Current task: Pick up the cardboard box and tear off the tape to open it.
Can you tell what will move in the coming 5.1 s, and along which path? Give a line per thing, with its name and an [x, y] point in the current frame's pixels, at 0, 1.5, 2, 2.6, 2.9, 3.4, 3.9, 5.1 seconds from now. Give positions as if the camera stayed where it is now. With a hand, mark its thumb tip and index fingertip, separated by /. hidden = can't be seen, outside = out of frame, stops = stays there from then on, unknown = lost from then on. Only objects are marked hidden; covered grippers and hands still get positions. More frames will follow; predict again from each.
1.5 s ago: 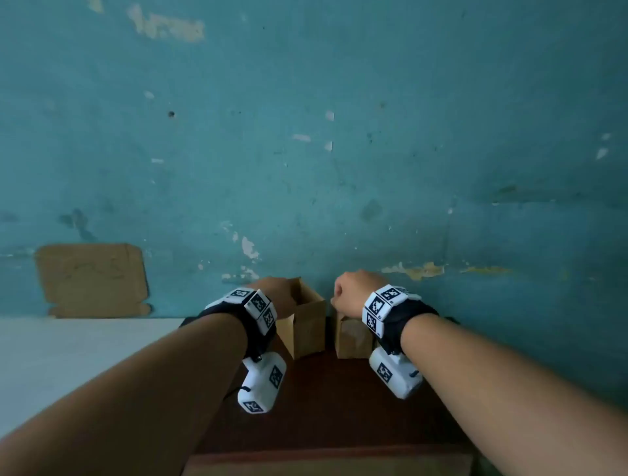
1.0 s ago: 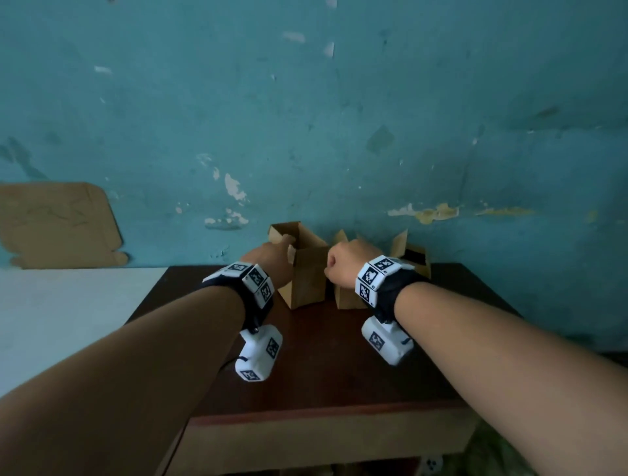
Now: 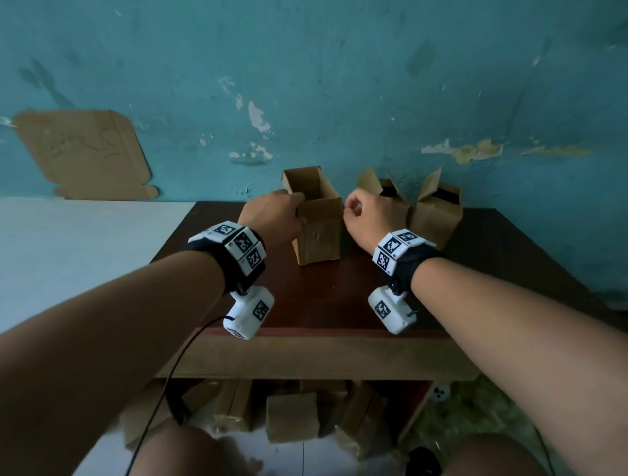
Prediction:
brown cardboard box: [315, 218] [331, 194] [337, 170] [338, 173] [334, 187] [329, 206] [326, 215] [310, 213]
left hand: [304, 215]/[296, 211] [311, 226]/[301, 198] [302, 225]/[325, 174] [289, 214]/[270, 168] [284, 221]/[286, 190] [272, 224]/[287, 213] [273, 222]/[276, 224] [252, 222]/[258, 225]
right hand: [347, 208]/[348, 211] [341, 218]/[343, 199] [345, 204]/[396, 153] [365, 192]/[379, 166] [362, 202]/[373, 181] [369, 201]/[356, 205] [370, 207]/[350, 211] [358, 208]/[331, 215]

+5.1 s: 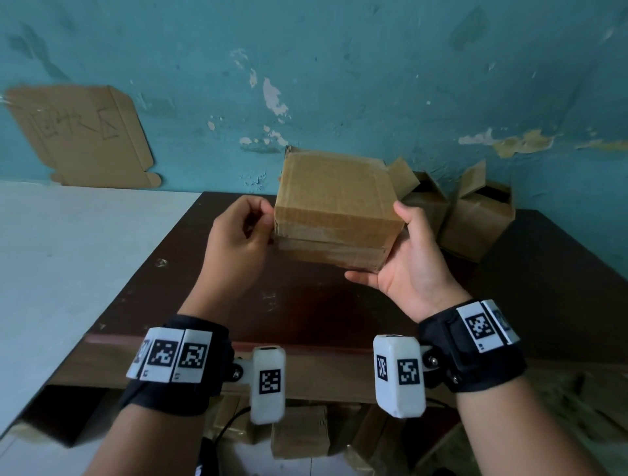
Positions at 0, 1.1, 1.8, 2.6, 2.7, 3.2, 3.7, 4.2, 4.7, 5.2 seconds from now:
brown cardboard box: [337, 208] [339, 210] [344, 210] [348, 205] [348, 206] [348, 206] [348, 206] [338, 211] [340, 212] [344, 226]
left hand: [266, 216]/[274, 220] [264, 222]/[274, 217] [277, 214]/[281, 214] [276, 223]/[283, 213] [279, 226]/[282, 217] [277, 223]/[282, 207] [281, 234]/[285, 220] [266, 229]/[276, 224] [272, 233]/[280, 224] [282, 249]/[289, 231]
right hand: [397, 203]/[361, 211] [399, 203]/[363, 212] [405, 201]/[362, 214] [405, 202]/[366, 212] [408, 202]/[368, 213] [405, 203]/[364, 213] [405, 205]/[367, 214] [397, 207]/[356, 218] [393, 209]/[362, 218] [396, 219]/[366, 230]

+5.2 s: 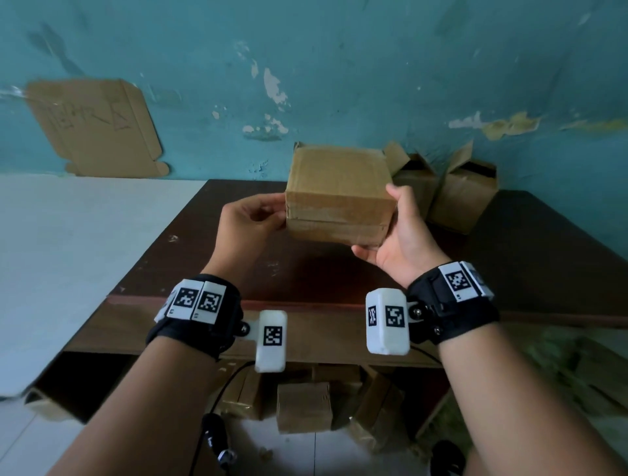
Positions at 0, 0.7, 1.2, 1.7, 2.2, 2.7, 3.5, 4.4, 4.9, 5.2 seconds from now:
brown cardboard box: [339, 194] [332, 191] [337, 186] [339, 187] [335, 183] [329, 186] [327, 186] [322, 191] [323, 188] [302, 187]
left hand: [283, 217]/[289, 199] [269, 207]/[272, 202] [275, 198]/[279, 187] [275, 199]/[280, 210] [283, 187]/[286, 195] [271, 228]/[270, 226] [285, 259]/[273, 257] [286, 248]/[276, 255] [251, 179]/[275, 186] [262, 182]/[271, 181]
right hand: [385, 184]/[360, 199] [379, 182]/[354, 196] [387, 177]/[357, 192] [388, 177]/[358, 192] [377, 178]/[360, 185] [369, 178]/[358, 184] [370, 178]/[356, 186] [362, 183]/[349, 192] [368, 179]/[352, 188] [339, 194]/[346, 182]

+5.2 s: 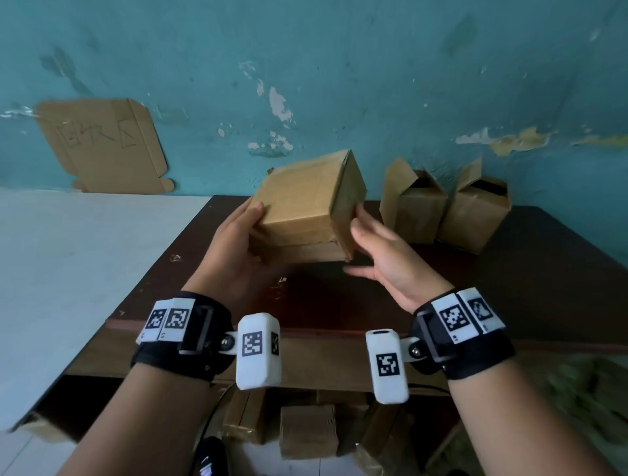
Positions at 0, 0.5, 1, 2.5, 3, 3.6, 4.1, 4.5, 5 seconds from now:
brown cardboard box: [307, 208] [302, 202] [295, 213] [343, 212] [354, 208] [346, 211] [342, 208] [346, 206] [344, 214]
left hand: [267, 204]/[276, 202] [253, 197]/[261, 213] [232, 181]/[251, 208] [303, 203]/[294, 213] [292, 206]/[285, 224] [289, 296]/[272, 289] [288, 295]/[263, 291] [268, 185]/[276, 174] [299, 206]/[291, 193]
right hand: [346, 216]/[353, 202] [327, 243]/[339, 196] [335, 233]/[348, 196] [356, 218]/[388, 190] [371, 213]/[400, 187] [370, 219]/[395, 184] [373, 221]/[396, 182] [376, 216]/[400, 182] [355, 222]/[387, 189]

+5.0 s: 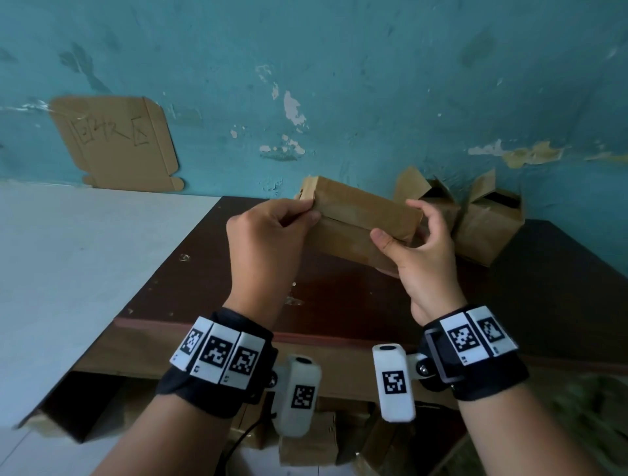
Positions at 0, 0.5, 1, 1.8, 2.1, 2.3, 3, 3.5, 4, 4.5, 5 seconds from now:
brown cardboard box: [359, 222] [360, 216] [363, 217] [359, 217] [356, 219] [354, 217] [350, 216] [355, 214] [349, 207] [338, 219] [335, 224]
left hand: [315, 212]/[307, 199] [319, 221]/[307, 199] [313, 216]/[319, 183] [310, 213]/[305, 202] [308, 216]/[306, 213] [305, 220]/[303, 222] [302, 209]/[294, 196] [309, 209]/[297, 198] [302, 212]/[291, 204] [302, 207]/[290, 186] [298, 205]/[287, 187]
right hand: [370, 230]/[403, 198] [382, 227]/[408, 198] [376, 224]/[407, 197] [369, 223]/[407, 193] [366, 229]/[403, 197] [363, 230]/[399, 195] [384, 226]/[395, 207] [387, 220]/[404, 198] [379, 220]/[395, 206] [368, 237]/[381, 216] [367, 236]/[377, 228]

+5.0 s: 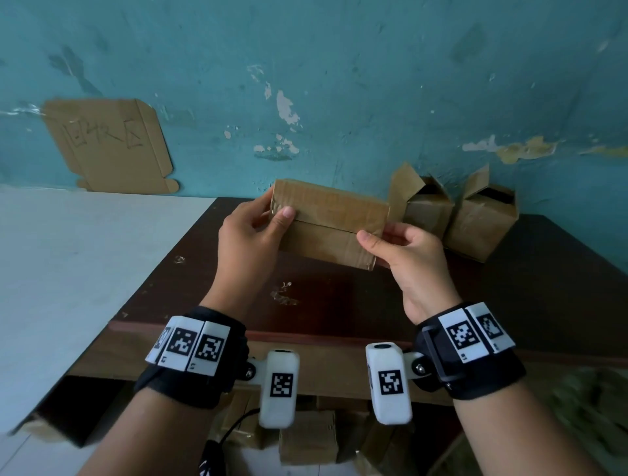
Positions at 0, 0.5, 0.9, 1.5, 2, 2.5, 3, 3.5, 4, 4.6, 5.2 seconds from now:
brown cardboard box: [328, 223] [326, 220] [321, 218] [329, 210] [331, 201] [331, 200] [337, 182] [334, 191] [345, 204] [345, 208] [350, 218]
left hand: [290, 205]/[279, 187] [286, 204]/[276, 184] [280, 200]/[274, 183] [289, 202]/[273, 175] [292, 203]/[272, 172] [288, 202]/[271, 171] [338, 231]/[320, 218] [291, 187]/[305, 191] [320, 208]/[307, 190] [331, 256]/[306, 192] [331, 256]/[308, 198]
right hand: [360, 234]/[371, 226] [358, 235]/[373, 245] [355, 230]/[371, 231] [362, 229]/[366, 238] [366, 232]/[363, 237] [365, 233]/[360, 239] [388, 209]/[355, 224] [380, 221]/[352, 226] [373, 221]/[363, 219] [333, 240]/[350, 220] [336, 269]/[359, 229]

